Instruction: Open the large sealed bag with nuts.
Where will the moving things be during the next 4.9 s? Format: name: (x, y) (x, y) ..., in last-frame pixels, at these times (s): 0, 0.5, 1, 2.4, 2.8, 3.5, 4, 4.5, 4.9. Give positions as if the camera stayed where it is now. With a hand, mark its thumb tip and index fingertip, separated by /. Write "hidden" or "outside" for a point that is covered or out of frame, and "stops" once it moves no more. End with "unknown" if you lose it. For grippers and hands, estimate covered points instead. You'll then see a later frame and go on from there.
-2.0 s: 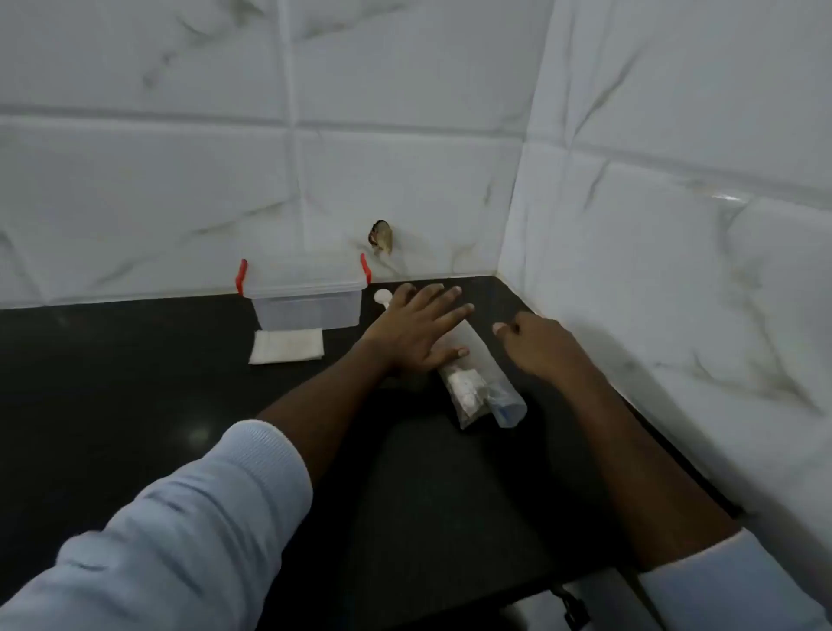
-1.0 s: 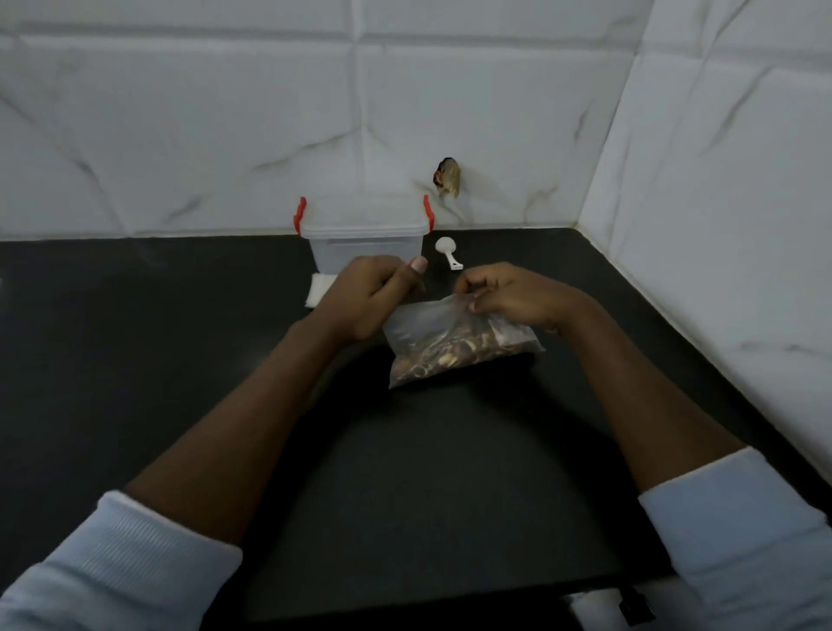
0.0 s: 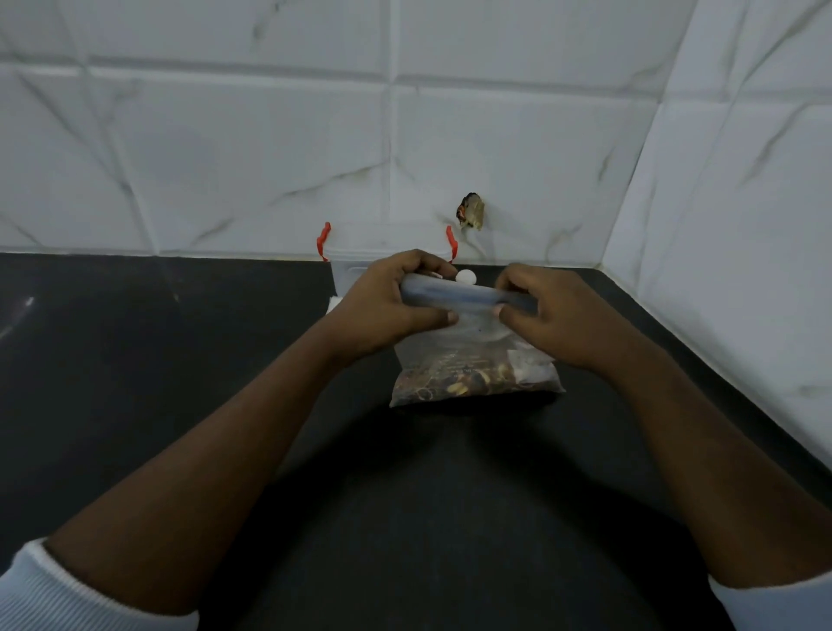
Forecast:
large clear zip bag of nuts: (472, 346) (475, 339) (478, 343) (475, 349) (475, 351) (474, 318) (474, 335) (472, 328) (469, 323)
left hand: (451, 315)/(450, 277) (457, 295)/(451, 246) (466, 274)/(469, 250) (477, 270)/(467, 287) (471, 274)/(480, 284) (408, 244)/(411, 248) (449, 263)/(446, 254) (443, 220)/(461, 195) (443, 206)/(460, 172)
right hand: (497, 310)/(502, 304) (516, 284)/(502, 275) (512, 265)/(503, 254) (483, 279)/(480, 271) (484, 279)/(483, 270) (576, 258)/(587, 256) (540, 252)/(540, 262) (557, 304)/(579, 311) (503, 260)/(510, 215)

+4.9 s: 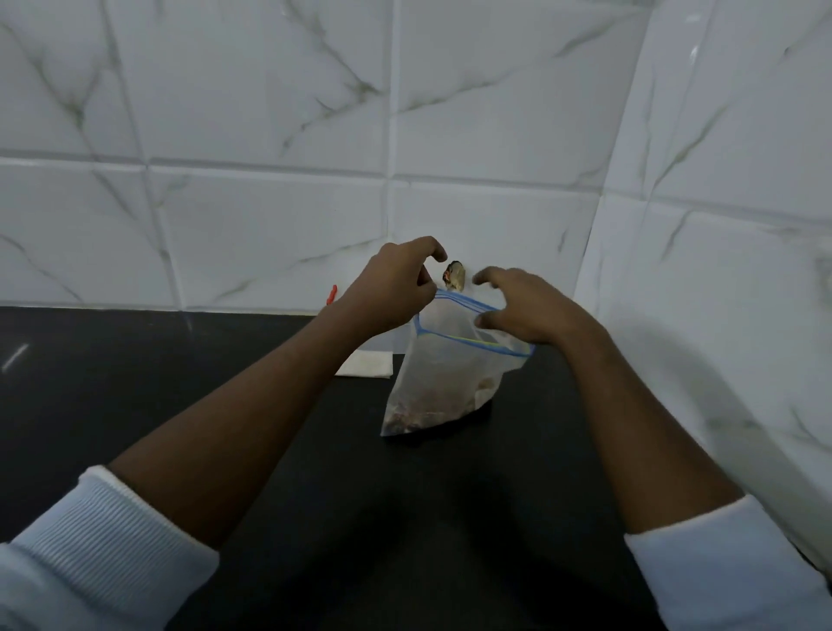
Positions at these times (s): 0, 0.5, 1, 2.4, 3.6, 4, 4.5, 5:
left hand: (428, 283)/(441, 259) (438, 288)/(448, 271) (399, 324)/(413, 295) (383, 310)/(399, 315) (397, 335)/(394, 327) (420, 335)/(421, 342) (420, 352)/(422, 337) (389, 364)/(406, 352)
right hand: (474, 321)/(480, 287) (465, 291)/(477, 299) (468, 301)/(501, 310) (524, 326)/(523, 322) (516, 337)/(514, 334) (480, 350)/(477, 358) (484, 351)/(481, 350) (506, 352)/(495, 344)

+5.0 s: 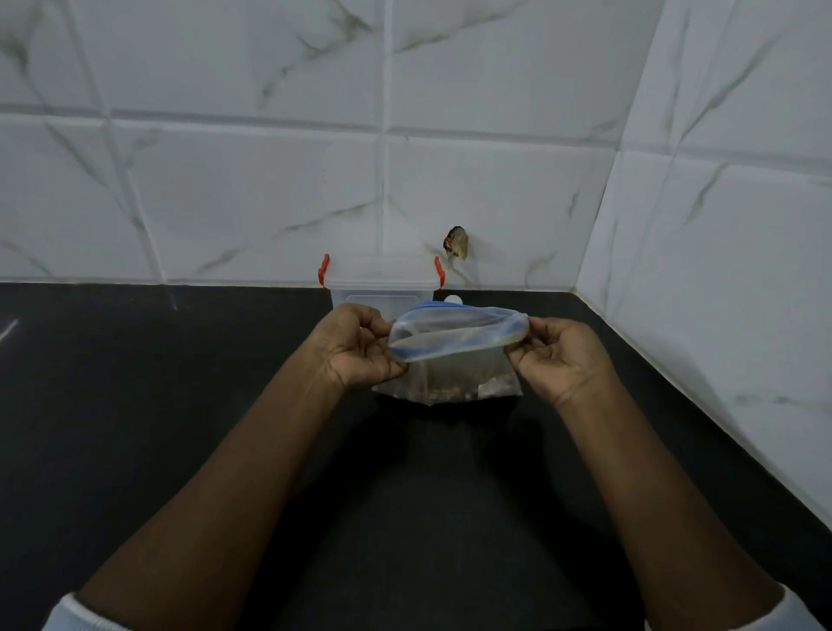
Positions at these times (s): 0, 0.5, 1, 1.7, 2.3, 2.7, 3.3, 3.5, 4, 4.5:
left hand: (389, 341)/(408, 327) (397, 303)/(401, 298) (399, 324)/(408, 315) (400, 313)/(408, 307) (400, 304)/(402, 302) (428, 326)/(421, 306) (444, 293)/(430, 318) (439, 303)/(433, 314) (407, 293)/(424, 296) (405, 305)/(404, 313)
right hand: (517, 326)/(504, 317) (517, 324)/(512, 310) (522, 310)/(518, 306) (523, 327)/(524, 306) (539, 315)/(534, 311) (532, 317)/(519, 308) (532, 311)/(513, 307) (531, 310)/(512, 306) (538, 312)/(518, 308) (544, 310)/(528, 313)

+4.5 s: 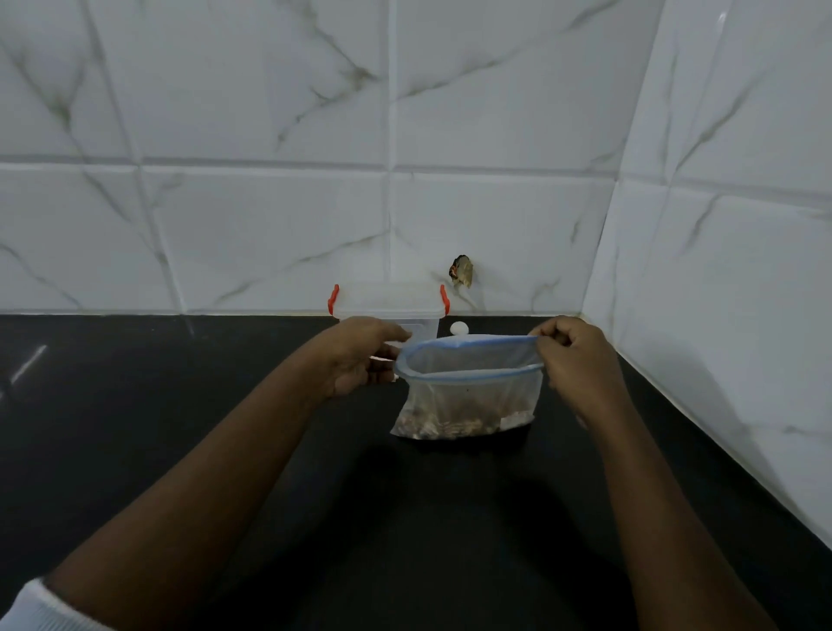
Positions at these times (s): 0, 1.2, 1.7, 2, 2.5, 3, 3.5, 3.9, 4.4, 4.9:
left hand: (409, 336)/(408, 343) (417, 369)/(426, 361) (397, 352)/(402, 353) (416, 374)/(406, 347) (399, 367)/(416, 350) (424, 355)/(425, 361) (423, 352)/(427, 354) (445, 350)/(451, 351) (444, 350)/(453, 348) (422, 355)/(418, 364)
right hand: (543, 340)/(528, 342) (524, 374)/(517, 354) (522, 348)/(521, 345) (525, 374)/(522, 348) (535, 362)/(519, 356) (521, 348)/(516, 357) (519, 353)/(511, 356) (509, 350)/(500, 340) (515, 355)/(504, 339) (519, 364)/(520, 362)

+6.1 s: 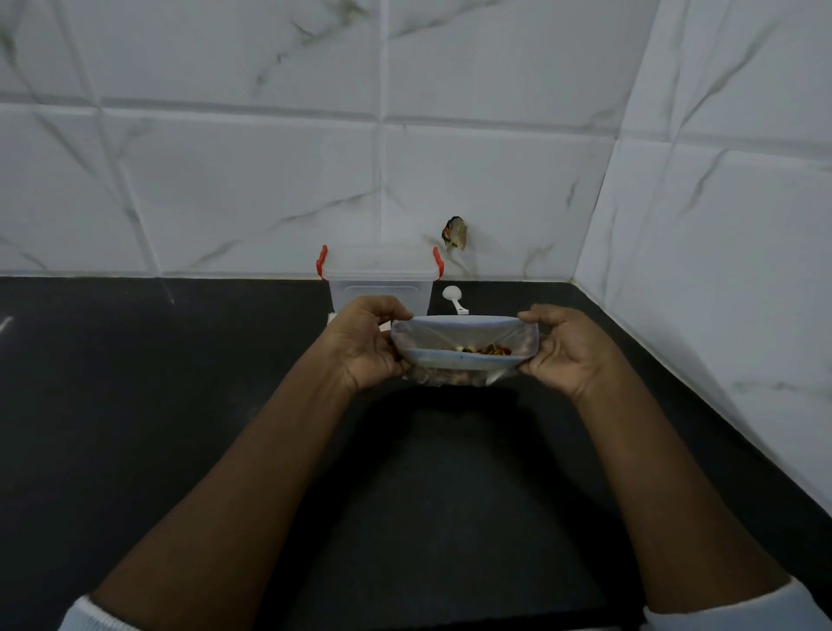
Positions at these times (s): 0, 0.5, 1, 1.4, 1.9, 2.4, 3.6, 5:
left hand: (414, 322)/(416, 316) (418, 319)/(421, 323) (417, 337)/(413, 314) (411, 336)/(409, 323) (414, 334)/(404, 324) (412, 330)/(414, 332) (418, 357)/(415, 339) (439, 335)/(444, 325)
right hand: (514, 324)/(520, 314) (511, 319)/(504, 320) (535, 327)/(517, 319) (541, 327)/(532, 329) (512, 338)/(521, 317) (515, 331)/(516, 327) (519, 347)/(526, 326) (507, 333)/(531, 305)

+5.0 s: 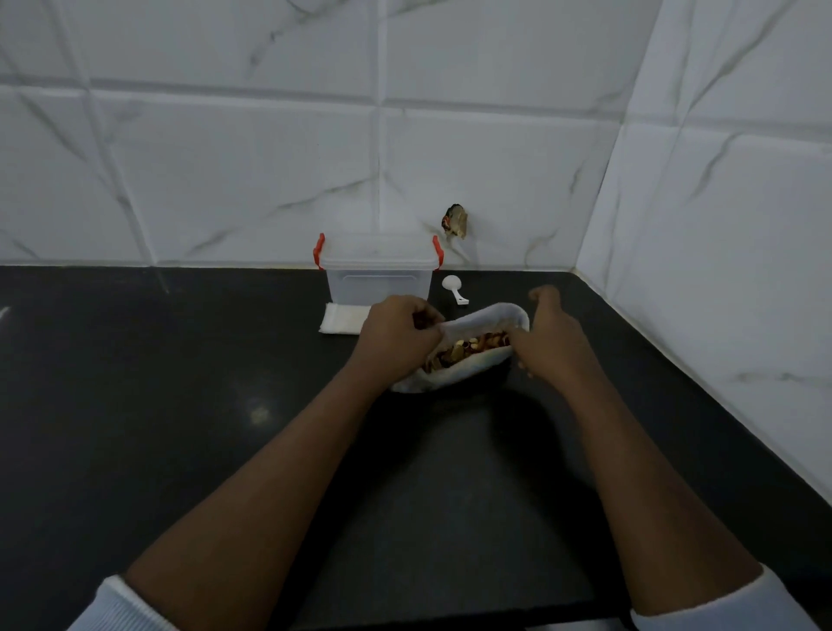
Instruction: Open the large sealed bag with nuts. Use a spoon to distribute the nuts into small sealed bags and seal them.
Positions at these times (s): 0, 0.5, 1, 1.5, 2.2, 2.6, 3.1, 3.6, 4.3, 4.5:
large clear zip bag of nuts: (465, 350) (468, 362) (461, 361) (452, 360) (454, 363) stops
small white plastic spoon: (455, 289) (455, 289) (455, 289) (455, 289) (454, 286) (470, 282) (472, 313) (477, 325) stops
left hand: (439, 326)/(444, 315) (440, 336)/(439, 319) (423, 341)/(424, 337) (405, 343)/(403, 331) (406, 304)/(407, 332) (415, 301)/(413, 327) (419, 318)/(424, 324) (428, 322)/(432, 322) (359, 334)/(366, 307) (366, 332)/(367, 317)
right hand: (508, 323)/(532, 294) (500, 342)/(514, 305) (492, 348)/(498, 315) (490, 344)/(487, 327) (462, 296)/(465, 295) (484, 275)/(486, 285) (481, 309)/(471, 311) (479, 312)/(473, 319) (480, 306)/(479, 309) (477, 301)/(480, 288)

